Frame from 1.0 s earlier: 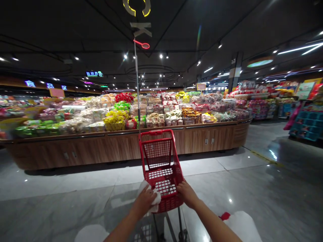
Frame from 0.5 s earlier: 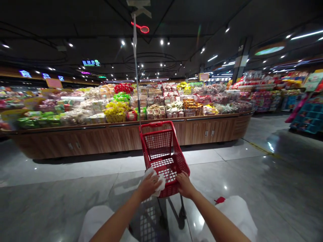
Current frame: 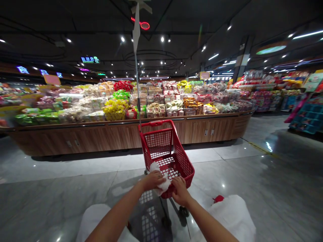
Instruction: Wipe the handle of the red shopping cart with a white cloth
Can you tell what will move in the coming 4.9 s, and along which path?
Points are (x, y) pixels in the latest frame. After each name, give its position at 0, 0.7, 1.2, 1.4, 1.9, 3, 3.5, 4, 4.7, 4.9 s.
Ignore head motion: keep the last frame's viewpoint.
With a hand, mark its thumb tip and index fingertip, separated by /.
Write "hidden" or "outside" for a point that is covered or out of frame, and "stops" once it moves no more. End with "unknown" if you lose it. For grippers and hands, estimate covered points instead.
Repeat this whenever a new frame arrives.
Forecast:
red shopping cart with a white flag: (166, 161) (165, 162) (163, 161) (161, 161) (158, 161) (154, 163) (153, 163) (151, 166) stops
white cloth: (160, 181) (158, 178) (163, 176) (164, 169) (166, 177) (151, 171) (156, 177) (153, 176) (131, 166) (124, 165)
left hand: (162, 188)/(166, 181) (156, 186)/(164, 171) (162, 169)/(163, 170) (158, 160)/(161, 159) (173, 190)/(175, 180) (155, 182)/(157, 167) (161, 172)/(159, 172) (164, 181)/(165, 171) (143, 168)/(142, 164) (136, 165)/(135, 161)
right hand: (173, 193)/(169, 184) (161, 195)/(163, 194) (170, 188)/(171, 188) (174, 186)/(175, 186) (173, 189)/(170, 186) (171, 183)/(170, 181) (172, 179)/(170, 179) (176, 179)/(173, 178) (179, 175)/(178, 177) (180, 175)/(178, 177)

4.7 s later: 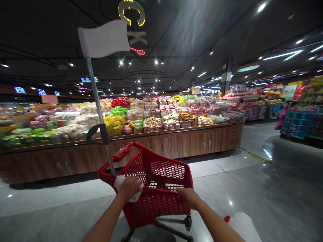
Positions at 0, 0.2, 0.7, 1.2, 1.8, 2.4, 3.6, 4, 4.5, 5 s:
red shopping cart with a white flag: (151, 188) (152, 188) (150, 185) (154, 187) (159, 189) (162, 187) (181, 172) (183, 171) (175, 170) (166, 171)
white cloth: (128, 188) (121, 187) (162, 197) (124, 190) (133, 193) (131, 191) (154, 155) (165, 163) (164, 167) (156, 167)
left hand: (142, 189)/(140, 185) (134, 186)/(133, 181) (175, 200)/(173, 192) (138, 188)/(138, 184) (138, 194)/(146, 188) (137, 188)/(136, 177) (157, 154)/(159, 146) (176, 163)/(176, 160) (174, 167)/(177, 165) (165, 166)/(167, 161)

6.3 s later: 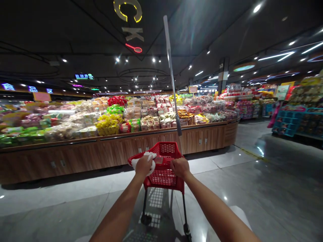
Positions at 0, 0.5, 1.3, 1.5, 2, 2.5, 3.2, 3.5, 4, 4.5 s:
red shopping cart with a white flag: (162, 168) (161, 170) (163, 170) (161, 170) (160, 170) (158, 177) (158, 180) stops
white cloth: hidden (145, 164) (153, 176) (149, 179) (155, 179) (172, 182) (165, 181) (148, 186) (168, 179) (135, 189)
right hand: (171, 163)/(174, 167) (172, 163)/(175, 167) (165, 160)/(161, 158) (167, 161)/(164, 162) (162, 172)/(163, 177) (187, 167)/(190, 178) (180, 170)/(182, 175) (183, 168)/(186, 173) stops

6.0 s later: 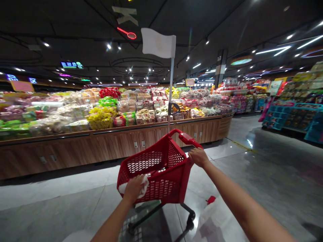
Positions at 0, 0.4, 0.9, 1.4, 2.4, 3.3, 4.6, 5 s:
red shopping cart with a white flag: (157, 172) (156, 171) (158, 169) (160, 170) (163, 168) (172, 163) (157, 170) (148, 175)
white cloth: (136, 186) (156, 179) (133, 191) (139, 195) (141, 193) (156, 187) (158, 196) (123, 174)
left hand: (145, 182)/(146, 176) (166, 174)/(166, 167) (145, 185)/(146, 179) (143, 191)/(146, 183) (140, 198)/(149, 187) (155, 188)/(159, 182) (158, 200)/(164, 192) (131, 171)/(133, 169)
right hand: (188, 154)/(190, 157) (171, 169)/(171, 170) (166, 170)/(168, 169) (165, 173)/(165, 171) (168, 169)/(167, 170) (174, 190)/(175, 188) (170, 187)/(170, 193) (165, 191)/(164, 193)

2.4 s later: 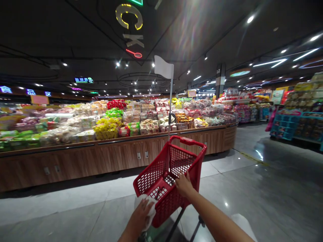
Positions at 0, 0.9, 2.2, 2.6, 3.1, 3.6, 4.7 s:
red shopping cart with a white flag: (169, 182) (178, 176) (163, 183) (154, 188) (149, 189) (145, 190) hidden
white cloth: (146, 210) (161, 203) (165, 213) (128, 186) (132, 194) (133, 196) (122, 190)
left hand: (144, 215)/(154, 203) (161, 204)/(164, 197) (164, 218)/(171, 209) (136, 184)/(138, 181) (142, 198)/(142, 188) (142, 196)/(139, 193) (135, 189)/(137, 183)
right hand: (174, 183)/(173, 184) (181, 208)/(182, 204) (176, 204)/(177, 210) (171, 208)/(171, 210) unknown

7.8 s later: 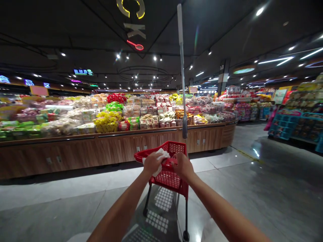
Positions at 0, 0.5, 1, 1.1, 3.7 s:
red shopping cart with a white flag: (167, 167) (162, 167) (160, 169) (159, 169) (157, 170)
white cloth: (157, 161) (157, 160) (144, 161) (151, 162) (142, 169)
left hand: (164, 158)/(165, 156) (161, 158)/(163, 157) (149, 158)/(150, 156) (157, 159)/(158, 158) (143, 161)/(144, 162)
right hand: (174, 161)/(175, 159) (164, 163)/(167, 165) (166, 164)/(168, 167) (167, 165)/(169, 167) (171, 164)/(172, 168)

